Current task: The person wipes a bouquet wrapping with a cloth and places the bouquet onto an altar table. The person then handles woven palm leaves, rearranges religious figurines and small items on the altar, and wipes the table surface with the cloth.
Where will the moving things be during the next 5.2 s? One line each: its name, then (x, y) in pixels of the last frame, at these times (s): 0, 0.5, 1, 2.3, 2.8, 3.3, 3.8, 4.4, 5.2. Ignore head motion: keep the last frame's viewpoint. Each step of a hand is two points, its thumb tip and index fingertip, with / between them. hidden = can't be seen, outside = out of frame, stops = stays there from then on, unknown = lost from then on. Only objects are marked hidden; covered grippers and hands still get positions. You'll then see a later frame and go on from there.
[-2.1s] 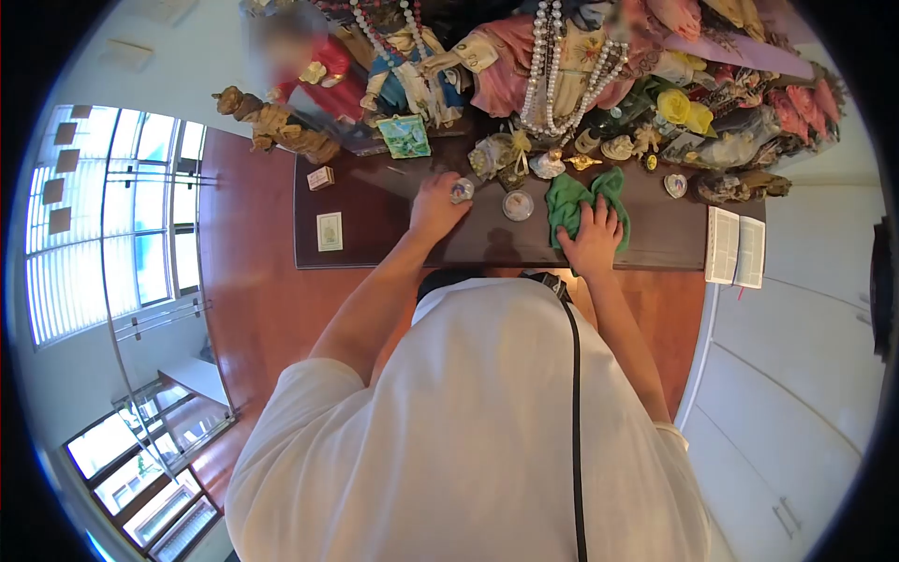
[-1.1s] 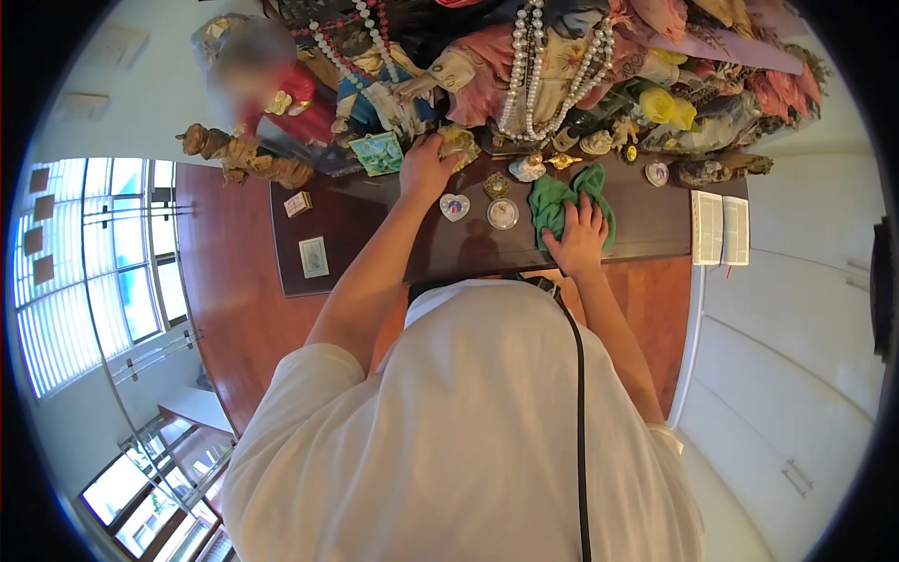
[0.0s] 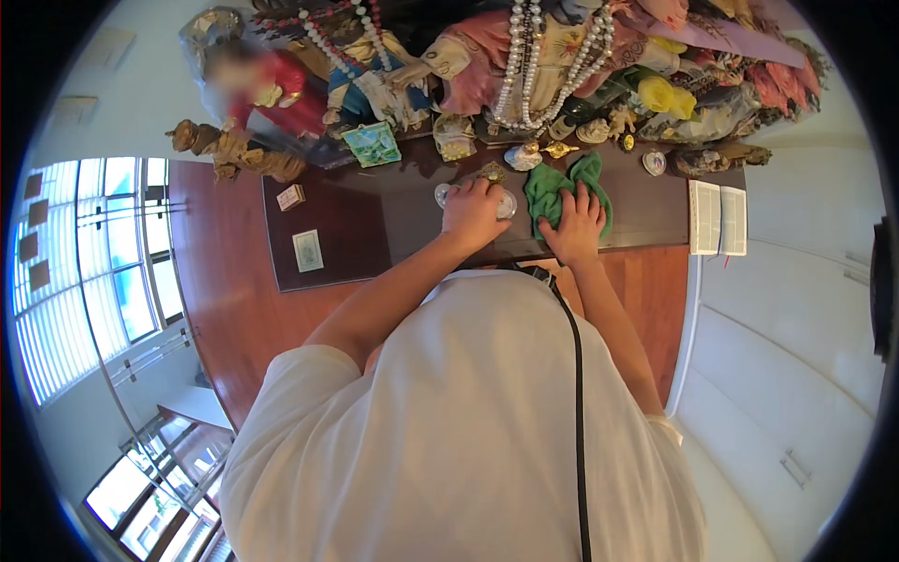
green cloth: (565, 190) (564, 188) (563, 188) (563, 191) (561, 192) (559, 190) (504, 231) (280, 280) (266, 334)
round clear trinket box: (503, 204) (430, 174) (412, 173) stops
left hand: (505, 223)/(498, 196) (436, 192)/(423, 165) (477, 194)/(468, 169) (493, 187)/(492, 164) (420, 191)/(412, 171) (455, 187)/(452, 169) (496, 268)/(494, 219) (280, 287)/(274, 270) (255, 331)/(248, 319)
right hand: (544, 221)/(566, 190) (544, 220)/(566, 190) (543, 220)/(566, 189) (542, 221)/(566, 189) (543, 220)/(565, 188) (543, 219)/(565, 188) (507, 228)/(510, 211) (481, 264)/(480, 248) (471, 266)/(476, 250)

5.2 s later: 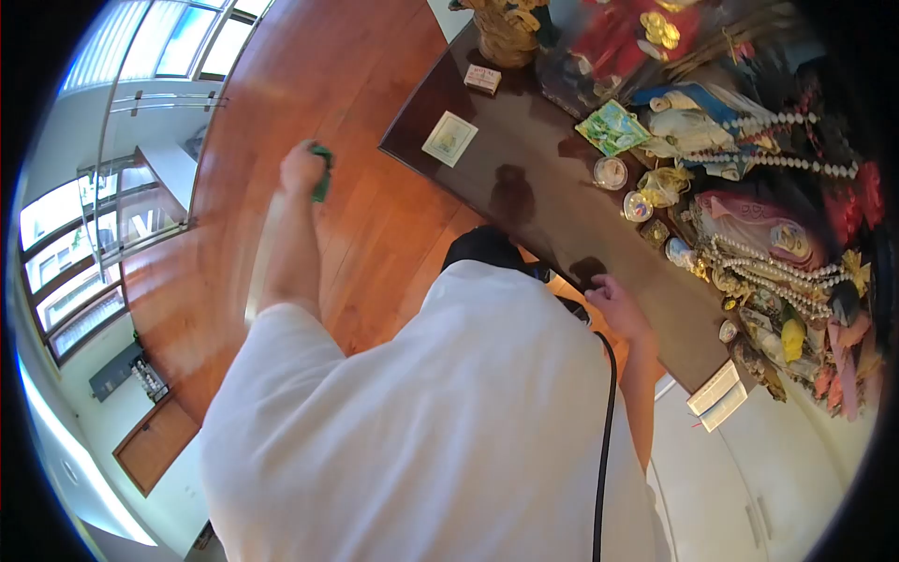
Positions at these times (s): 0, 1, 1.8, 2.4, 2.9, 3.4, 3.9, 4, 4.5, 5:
green cloth: (320, 171) (376, 219) (479, 139) (486, 144) (484, 145) (463, 133) (454, 23) (464, 30) (369, 197) (483, 182)
brown carved statue: (506, 22) (506, 22) (523, 11) outside stops
small matchbox: (482, 80) (482, 80) (482, 80) (482, 78) (510, 78) stops
left hand: (311, 161)/(313, 142) (380, 217)/(405, 186) (480, 46)/(483, 25) (464, 66)/(470, 41) (489, 84)/(501, 61) (450, 122)/(463, 69) (443, 20)/(458, 3) (451, 35)/(466, 17) (352, 193)/(373, 175) (474, 224)/(486, 186)
right hand: (585, 295)/(591, 280) (537, 343)/(548, 322) (451, 181)/(500, 150) (453, 186)/(499, 156) (453, 187)/(499, 155) (450, 165)/(492, 146) (432, 182)/(460, 169) (445, 201)/(474, 191) (483, 335)/(497, 337) (474, 403)/(478, 397)

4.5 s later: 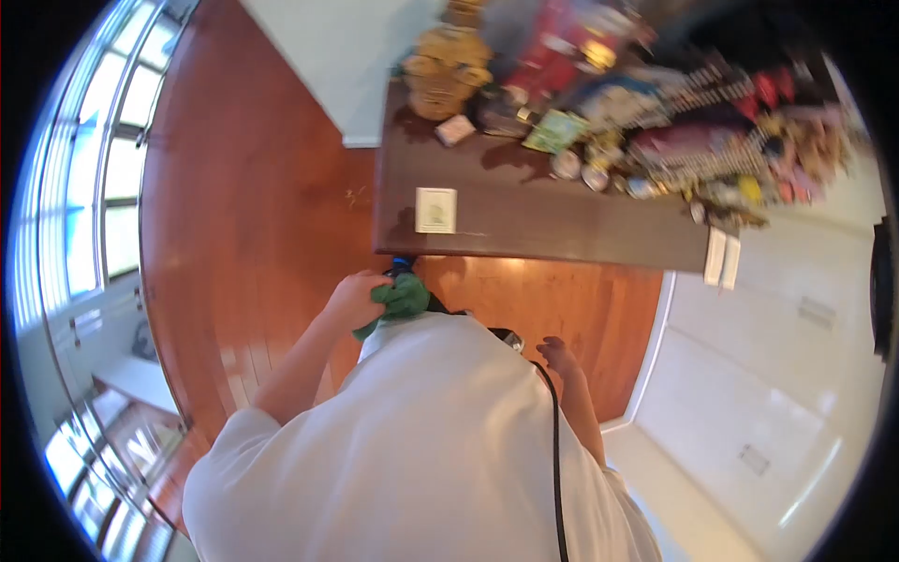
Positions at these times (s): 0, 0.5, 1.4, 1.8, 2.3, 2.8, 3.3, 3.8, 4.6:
green cloth: (398, 299) (490, 230) (710, 269) (685, 271) (594, 377) (564, 363) (515, 413) (534, 420) (542, 411)
open book: (722, 259) (722, 259) (722, 259) (724, 261) (723, 260) (700, 283) (673, 257) (671, 247) (675, 248)
left hand: (380, 305)/(388, 278) (497, 266)/(494, 231) (699, 285)/(709, 280) (675, 292)/(684, 277) (594, 385)/(588, 370) (558, 377)/(551, 361) (527, 417)/(518, 411) (546, 436)/(535, 426) (550, 430)/(541, 420)
right hand: (538, 346)/(546, 340) (559, 402)/(557, 396) (688, 347)/(683, 344) (721, 280)/(720, 279) (722, 279)/(723, 277) (698, 303)/(699, 301) (674, 276)/(674, 274) (668, 265)/(667, 262) (668, 264)/(667, 264)

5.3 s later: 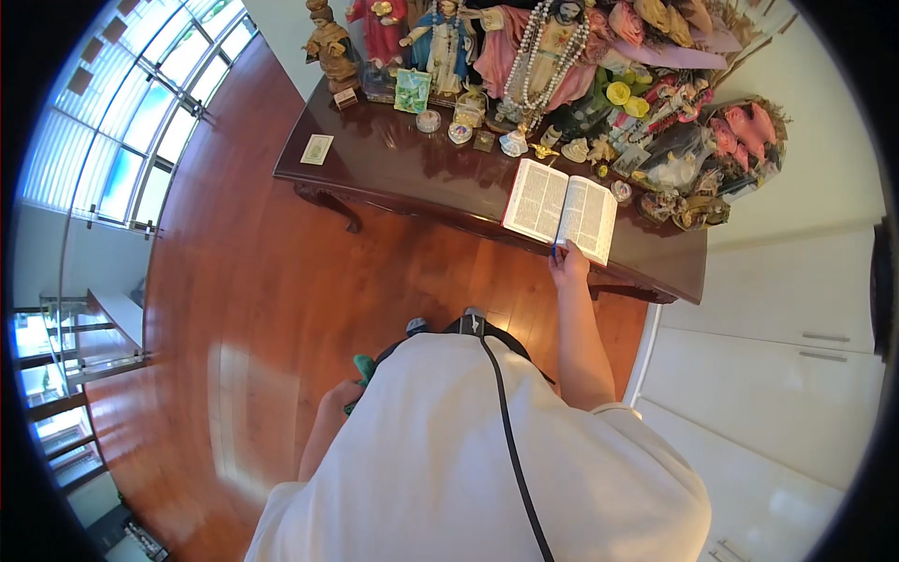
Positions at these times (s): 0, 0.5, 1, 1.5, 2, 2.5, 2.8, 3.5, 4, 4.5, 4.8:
green cloth: (362, 372) (364, 371) (364, 366) (374, 318) (553, 278) (584, 271) (581, 261) (571, 265) stops
open book: (562, 209) (564, 205) (565, 205) (569, 206) (583, 205) (564, 207) stops
left hand: (369, 392)/(369, 385) (370, 395)/(369, 387) (369, 394)/(368, 385) (379, 326)/(381, 307) (550, 291)/(555, 263) (588, 281)/(580, 262) (582, 269)/(574, 251) (575, 273)/(563, 256) (573, 278)/(561, 263) stops
right hand: (566, 238)/(565, 240) (571, 235)/(570, 236) (570, 236)/(573, 237) (498, 262)/(495, 253) (613, 212)/(616, 204) (621, 203)/(636, 190) (644, 222)/(667, 220) (654, 217)/(682, 222) (683, 216)/(716, 227) stops

